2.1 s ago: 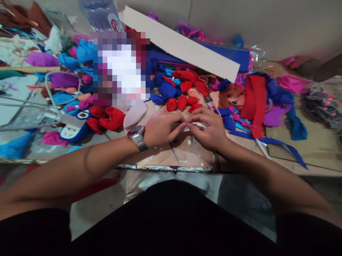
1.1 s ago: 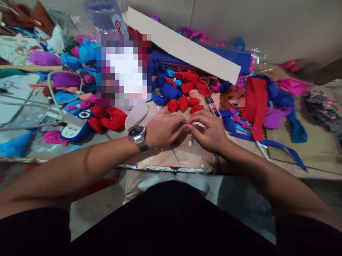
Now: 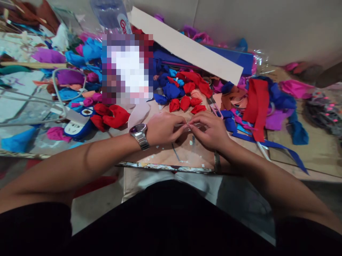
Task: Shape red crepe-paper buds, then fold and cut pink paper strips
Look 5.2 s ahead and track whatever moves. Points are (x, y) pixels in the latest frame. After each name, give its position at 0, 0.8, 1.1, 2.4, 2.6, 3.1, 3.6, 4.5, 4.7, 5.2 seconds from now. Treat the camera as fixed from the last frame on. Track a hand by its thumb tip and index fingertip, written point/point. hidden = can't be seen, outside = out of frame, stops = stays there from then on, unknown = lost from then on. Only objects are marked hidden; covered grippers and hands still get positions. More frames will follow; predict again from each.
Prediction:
left hand: (187, 127)/(183, 128) (187, 126)/(185, 129) (186, 124)/(182, 129) (181, 125)/(187, 125) (183, 124)/(184, 125) (179, 126)/(185, 126) (181, 127)/(183, 129) (185, 125)/(182, 128) stops
right hand: (189, 126)/(190, 126) (189, 125)/(188, 125) (196, 118)/(192, 118) (192, 123)/(189, 124) (192, 124)/(190, 123) (191, 125)/(187, 125) stops

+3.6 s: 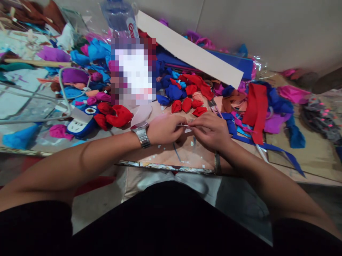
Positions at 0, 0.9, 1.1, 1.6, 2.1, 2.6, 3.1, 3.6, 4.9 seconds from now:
left hand: (183, 128)/(185, 130) (187, 125)/(184, 129) (187, 125)/(184, 128) (188, 125)/(185, 128) (187, 126)/(185, 129) (189, 127)/(185, 129) (190, 125)/(185, 132) (191, 128)/(186, 130) (192, 130)/(185, 133)

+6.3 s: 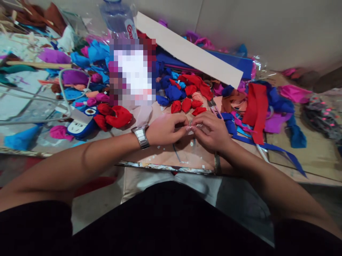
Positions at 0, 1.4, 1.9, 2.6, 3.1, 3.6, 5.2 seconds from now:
narrow pale pink crepe-paper strip: (190, 132) (189, 127) (189, 124) (189, 123) (189, 123) (187, 123) (189, 121)
left hand: (191, 129)/(185, 132) (179, 128)/(180, 127) (177, 125)/(179, 123) (177, 124)/(179, 123) (178, 126)/(180, 124) (178, 124)/(178, 123) (181, 127)/(176, 126)
right hand: (191, 128)/(192, 128) (197, 124)/(198, 126) (200, 121)/(201, 122) (199, 119)/(201, 120) (198, 119)/(199, 120) (196, 120)/(196, 121) (211, 117)/(208, 116)

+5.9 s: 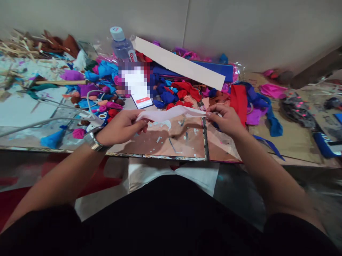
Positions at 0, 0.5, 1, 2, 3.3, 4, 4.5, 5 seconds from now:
narrow pale pink crepe-paper strip: (171, 113) (166, 100) (173, 122) (236, 64) hidden (224, 75) stops
wide folded pale pink paper sheet: (180, 65) (180, 65) (180, 65) (179, 65) (189, 49) (178, 101) (170, 117) (177, 110)
left hand: (148, 122)/(148, 127) (170, 109)/(176, 108) (165, 115)/(179, 129) (175, 111)/(182, 121) (174, 109)/(180, 116) (178, 115)/(178, 109) (176, 115)/(176, 111) (173, 110)/(172, 112)
right hand: (206, 115)/(207, 115) (164, 124)/(164, 124) (175, 114)/(164, 110) (216, 73)/(221, 65) (206, 73)/(207, 65) (186, 113)/(182, 109) (175, 120)/(180, 121) (190, 115)/(194, 114)

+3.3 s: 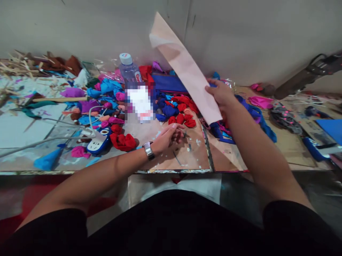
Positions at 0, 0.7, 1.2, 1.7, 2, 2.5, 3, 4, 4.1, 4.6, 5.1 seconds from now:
wide folded pale pink paper sheet: (186, 69) (179, 114) (173, 130) (179, 123) (182, 130) (181, 121) (178, 113) (178, 109) stops
pink-handled thread snips: (205, 122) (205, 122) (205, 122) (205, 122) (205, 122) (205, 122) (202, 119) (204, 171) (202, 172) (196, 168) (195, 166)
left hand: (179, 123)/(183, 129) (182, 128)/(181, 122) (180, 128)/(179, 125) (176, 123)/(175, 125) (174, 122)/(170, 117) (173, 120)/(168, 109) (170, 123)/(172, 115) (175, 130)/(175, 117) (176, 131)/(175, 117) (176, 132)/(176, 117) (174, 134)/(176, 120)
right hand: (204, 90)/(203, 82) (188, 125)/(183, 121) (179, 133)/(183, 133) (193, 128)/(196, 127) (209, 110)/(203, 108) (191, 105)/(190, 96) (202, 119)/(201, 116) (205, 172)/(196, 169) (203, 169)/(194, 171) (196, 166)/(187, 167) (195, 164)/(187, 167)

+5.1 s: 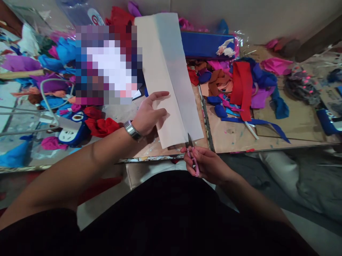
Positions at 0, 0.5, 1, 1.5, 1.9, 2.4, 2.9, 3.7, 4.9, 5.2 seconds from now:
wide folded pale pink paper sheet: (168, 80) (168, 80) (168, 80) (168, 80) (169, 82) (169, 82) (168, 81) (171, 86) (177, 92) (178, 92)
left hand: (167, 114)/(168, 95) (167, 114)/(168, 95) (166, 114)/(168, 95) (167, 114)/(168, 95) (167, 116)/(169, 96) (167, 116)/(169, 96) (167, 115)/(168, 95) (171, 118)/(171, 97) (176, 118)/(176, 102) (177, 120)/(177, 104)
right hand: (192, 150)/(183, 153) (191, 150)/(183, 154) (190, 150)/(183, 154) (192, 147)/(180, 149) (192, 145)/(182, 151) (191, 145)/(183, 150) (195, 147)/(182, 151) (195, 144)/(186, 156) (199, 148)/(189, 164) (196, 145)/(190, 166)

